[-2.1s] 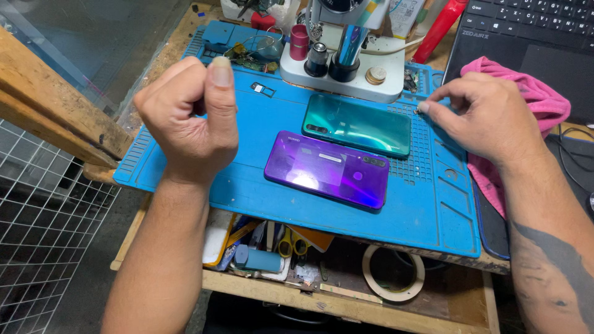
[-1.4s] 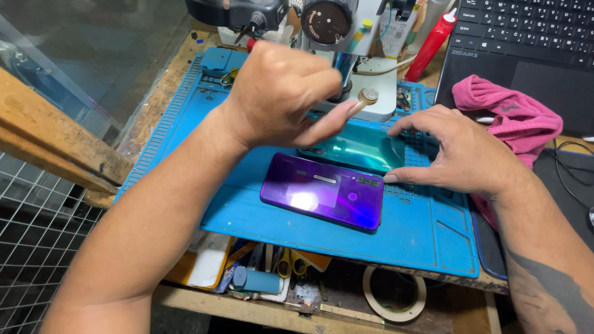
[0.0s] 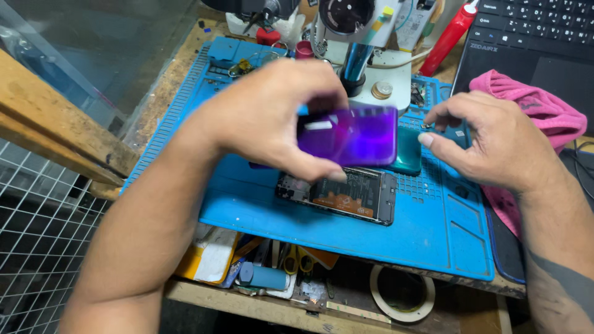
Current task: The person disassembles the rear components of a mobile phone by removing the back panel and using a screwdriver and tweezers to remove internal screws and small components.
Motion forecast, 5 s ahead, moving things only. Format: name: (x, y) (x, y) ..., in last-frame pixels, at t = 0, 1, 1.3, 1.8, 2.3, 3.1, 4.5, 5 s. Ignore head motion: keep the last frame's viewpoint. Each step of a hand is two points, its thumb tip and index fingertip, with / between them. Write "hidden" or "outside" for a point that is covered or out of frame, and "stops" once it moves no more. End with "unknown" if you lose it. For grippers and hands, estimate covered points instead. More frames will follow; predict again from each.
purple phone back cover: (329, 136) (198, 117) (206, 126) (177, 122) stops
phone body with exposed battery: (336, 194) (336, 194) (329, 186) (326, 172) (308, 153) (244, 132) (239, 140) (239, 140)
teal green phone: (405, 151) (405, 151) (405, 151) (405, 151) (405, 151) (363, 137) (372, 144) (371, 147)
left hand: (334, 176)/(337, 113) (191, 75)/(220, 96) (199, 93)/(208, 84) (263, 107)/(229, 125) (320, 177)/(325, 167) (248, 129)/(227, 102) (387, 175)/(375, 107) (374, 187)/(373, 124)
right hand: (423, 143)/(429, 122) (370, 227)/(380, 164) (366, 231)/(374, 166) (358, 214)/(383, 160) (336, 216)/(374, 158) (397, 172)/(402, 118) (429, 126)/(424, 122) (403, 145)/(451, 132)

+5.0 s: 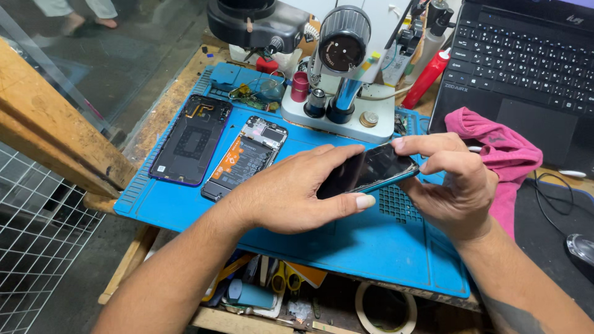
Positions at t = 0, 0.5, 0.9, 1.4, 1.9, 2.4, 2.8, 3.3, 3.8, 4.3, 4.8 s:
teal green phone: (362, 173) (362, 175) (361, 178) (356, 173) (343, 194) (362, 162) (364, 161) (362, 181) (352, 184) (348, 171) (333, 157)
left hand: (365, 207)/(364, 153) (364, 211)/(366, 155) (364, 213)/(365, 165) (362, 189)/(360, 169) (343, 138)/(371, 189) (368, 188)/(367, 154) (360, 207)/(367, 115) (361, 215)/(356, 125) (363, 249)/(362, 133) (361, 242)/(365, 123) (352, 215)/(336, 113)
right hand: (389, 172)/(429, 163) (389, 173)/(426, 168) (390, 171)/(426, 173) (380, 169)/(411, 155) (346, 197)/(379, 183) (360, 189)/(429, 149) (395, 203)/(421, 112) (368, 220)/(402, 148) (357, 231)/(385, 179) (361, 227)/(385, 185) (375, 200)/(360, 150)

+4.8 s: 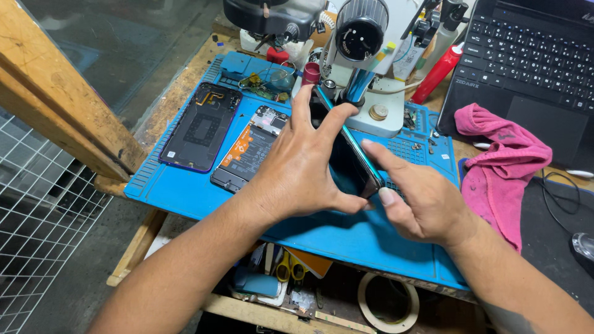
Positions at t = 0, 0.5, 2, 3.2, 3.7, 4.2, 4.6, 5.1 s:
teal green phone: (344, 148) (342, 150) (343, 146) (367, 140) (373, 139) (377, 143) (380, 145) (383, 144)
left hand: (362, 207)/(351, 103) (353, 209)/(338, 107) (364, 182)/(320, 74) (368, 195)/(375, 84) (362, 196)/(385, 95) (367, 194)/(369, 85) (371, 200)/(365, 84) (367, 202)/(366, 87)
right hand: (386, 194)/(373, 142) (376, 195)/(365, 145) (378, 204)/(395, 154) (379, 184)/(375, 137) (376, 179)/(381, 140) (389, 173)/(414, 112) (413, 158)/(420, 105) (429, 144)/(423, 113)

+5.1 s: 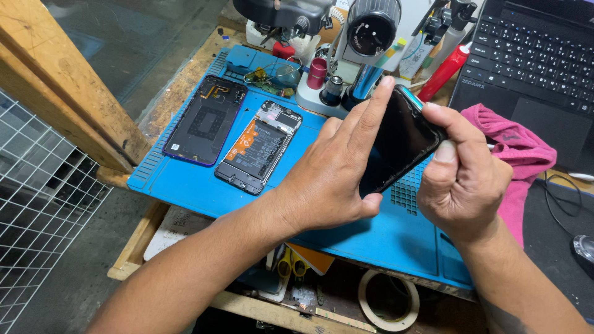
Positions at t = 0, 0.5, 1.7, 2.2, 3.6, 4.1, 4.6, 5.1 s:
teal green phone: (396, 141) (395, 140) (390, 126) (395, 126) (356, 128) (364, 122) (340, 170) (371, 208)
left hand: (376, 200)/(383, 82) (377, 199)/(381, 80) (354, 180)/(355, 60) (358, 181)/(361, 70) (376, 180)/(355, 73) (355, 168)/(366, 71) (344, 179)/(358, 151) (367, 233)/(366, 185)
right hand: (445, 142)/(440, 110) (450, 129)/(435, 108) (458, 109)/(465, 87) (461, 109)/(466, 85) (385, 158)/(381, 119) (368, 193)/(367, 181) (399, 160)/(406, 156) (398, 153)/(399, 148)

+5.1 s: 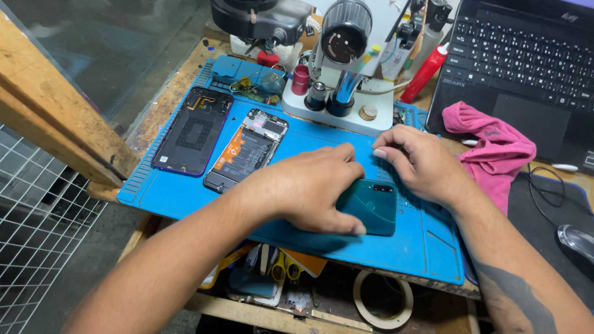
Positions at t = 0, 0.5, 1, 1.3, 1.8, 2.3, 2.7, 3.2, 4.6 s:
teal green phone: (357, 207) (349, 207) (339, 204) stops
wooden drawer: (301, 285) (301, 285) (303, 280) (304, 281) (297, 298) stops
left hand: (351, 230)/(349, 185) (347, 244)/(357, 171) outside outside/(327, 317) outside (287, 320)/(275, 276) (278, 315)/(263, 279) (272, 263)/(298, 236) (299, 285)/(331, 270)
right hand: (379, 153)/(380, 148) (374, 162)/(367, 154) (392, 139)/(394, 124) (389, 138)/(394, 126) (391, 135)/(398, 129) (387, 139)/(394, 131) (388, 138)/(395, 130) (387, 138)/(392, 129) (315, 300)/(312, 276)

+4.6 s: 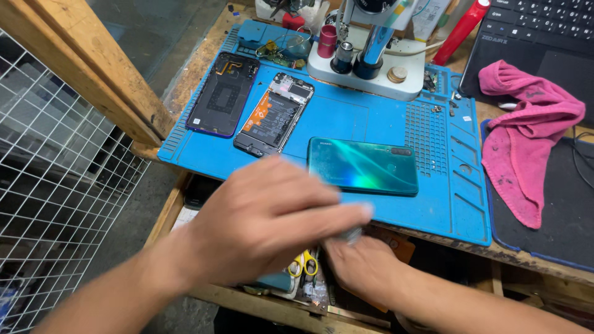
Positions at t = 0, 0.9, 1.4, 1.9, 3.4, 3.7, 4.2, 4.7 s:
flat silver metal tool: (351, 236) (356, 114) stops
curved tweezers: hidden hidden hidden (424, 137) (424, 106) stops
yellow-capped screwdriver: hidden hidden hidden hidden (429, 76) (404, 97) (409, 102) (444, 82)
left hand: (321, 229)/(354, 212) (276, 204)/(288, 171) (267, 228)/(276, 205) (324, 264)/(318, 261) (375, 211)/(370, 158) (374, 215)/(366, 158) (361, 218)/(348, 157) (372, 226)/(354, 156)
right hand: (336, 262)/(333, 241) (320, 216)/(318, 196) (317, 228)/(313, 217) (435, 146)/(430, 134) (428, 66)/(431, 56) (413, 93)/(411, 80) (419, 101)/(417, 87) (424, 89)/(430, 78)

